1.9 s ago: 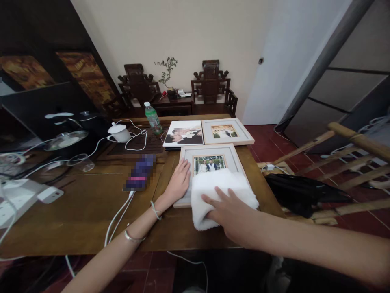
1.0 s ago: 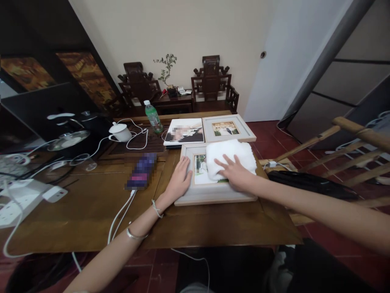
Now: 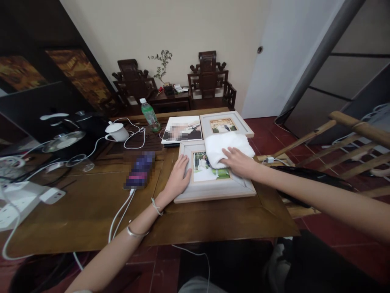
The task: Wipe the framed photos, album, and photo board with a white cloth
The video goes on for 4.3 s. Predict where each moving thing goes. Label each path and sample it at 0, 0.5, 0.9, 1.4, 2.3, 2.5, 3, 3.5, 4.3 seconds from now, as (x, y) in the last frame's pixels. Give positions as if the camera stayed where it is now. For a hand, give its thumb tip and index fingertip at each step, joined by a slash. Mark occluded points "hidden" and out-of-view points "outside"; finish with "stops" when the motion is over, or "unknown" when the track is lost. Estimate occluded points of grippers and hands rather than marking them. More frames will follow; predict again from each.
folded white cloth: (228, 150) (235, 173) (225, 138) (235, 179) (225, 159) (228, 178) (216, 139) (218, 176) (197, 137)
right hand: (232, 162)/(219, 160) (242, 194)/(221, 186) (231, 151)/(215, 148) (238, 205)/(217, 199) (228, 177)/(212, 173) (231, 199)/(211, 198) (222, 154)/(204, 150) (221, 195)/(202, 195) (192, 150)/(188, 149)

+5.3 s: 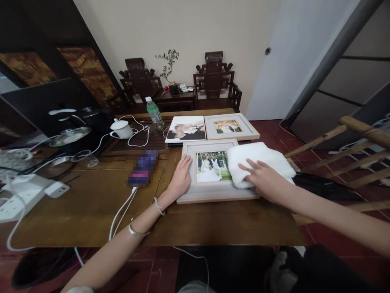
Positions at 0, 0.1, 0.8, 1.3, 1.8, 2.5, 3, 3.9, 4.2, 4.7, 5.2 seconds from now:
folded white cloth: (258, 164) (263, 170) (255, 158) (248, 179) (237, 178) (213, 182) (213, 148) (225, 188) (227, 140) (229, 161) (229, 168)
left hand: (187, 172)/(195, 159) (187, 172)/(195, 159) (187, 172)/(194, 159) (187, 171)/(194, 158) (187, 171)/(195, 158) (190, 164)/(193, 156) (195, 166)/(192, 155) stops
right hand: (255, 182)/(245, 182) (258, 189)/(248, 190) (251, 173)/(244, 173) (238, 201)/(230, 198) (232, 202)/(223, 198) (207, 207)/(202, 203) (214, 158)/(203, 158) (235, 209)/(212, 206) (232, 151)/(216, 151) (233, 180)/(216, 176) (236, 188)/(215, 183)

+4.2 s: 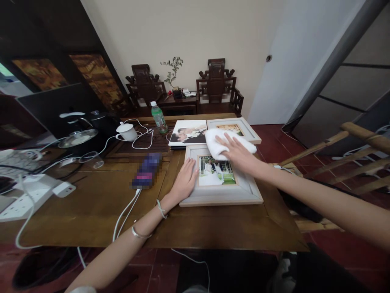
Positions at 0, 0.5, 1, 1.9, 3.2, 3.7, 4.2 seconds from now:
folded white cloth: (229, 144) (230, 164) (231, 172) (235, 189) (216, 182) (211, 145) (251, 150)
right hand: (234, 155)/(218, 155) (235, 183)/(218, 179) (237, 192)/(217, 186) (239, 212)/(218, 213) (215, 206)/(203, 201) (204, 160)/(201, 159) (247, 161)/(237, 164)

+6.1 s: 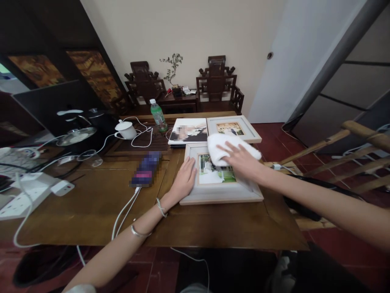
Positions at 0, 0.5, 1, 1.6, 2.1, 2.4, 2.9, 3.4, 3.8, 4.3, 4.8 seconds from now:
folded white cloth: (232, 149) (234, 163) (230, 165) (234, 175) (228, 157) (225, 148) (226, 186) (210, 145) (212, 179) (212, 171) (232, 140)
left hand: (197, 169)/(197, 160) (195, 170)/(197, 161) (195, 170)/(198, 161) (195, 171)/(198, 160) (195, 170)/(198, 162) (195, 170)/(198, 162) (195, 170)/(198, 162) (195, 166)/(193, 152) (189, 164)/(192, 154) (192, 165)/(193, 155) (193, 170)/(195, 157)
right hand: (234, 161)/(219, 160) (234, 181)/(221, 176) (233, 183)/(216, 178) (236, 194)/(219, 190) (232, 172)/(215, 168) (226, 163)/(211, 160) (226, 208)/(209, 204) (201, 159)/(197, 158) (209, 206)/(200, 198) (206, 191)/(200, 188) (233, 153)/(220, 150)

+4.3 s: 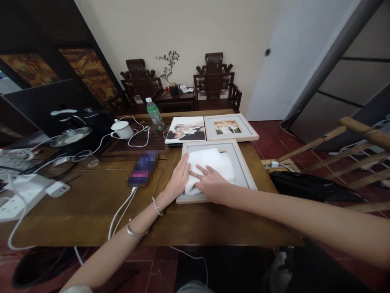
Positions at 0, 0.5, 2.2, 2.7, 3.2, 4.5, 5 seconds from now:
folded white cloth: (209, 169) (229, 138) (245, 179) (245, 179) (245, 179) (242, 174) (246, 176)
framed wedding photo with green garden: (215, 168) (215, 168) (211, 113) (228, 118) (228, 124) stops
left hand: (189, 164)/(190, 154) (190, 169)/(192, 156) (186, 113)/(189, 116) (210, 122)/(207, 123) (210, 127)/(205, 127) unknown
right hand: (203, 190)/(197, 187) (230, 151)/(217, 149) (239, 119)/(243, 122) (252, 122)/(255, 124) (251, 128)/(253, 130) (241, 198)/(233, 192) (237, 197)/(236, 194)

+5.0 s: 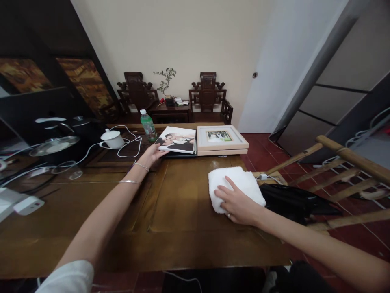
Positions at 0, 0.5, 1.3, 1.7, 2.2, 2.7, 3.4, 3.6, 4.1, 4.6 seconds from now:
folded white cloth: (235, 190) (236, 178) (262, 167) (252, 161) (225, 187) (225, 174) (231, 172) (228, 172) (228, 176) (230, 182)
white photo board with couple portrait: (177, 140) (177, 151) (177, 185) (197, 201) (200, 202) (198, 185) stops
right hand: (225, 212)/(225, 209) (237, 173)/(240, 178) (258, 159)/(262, 155) (246, 162)/(257, 166) (220, 210)/(217, 210) (228, 195)/(215, 195) (238, 189)/(228, 192) (236, 190)/(225, 192) (231, 193)/(218, 193) (234, 200)/(219, 201)

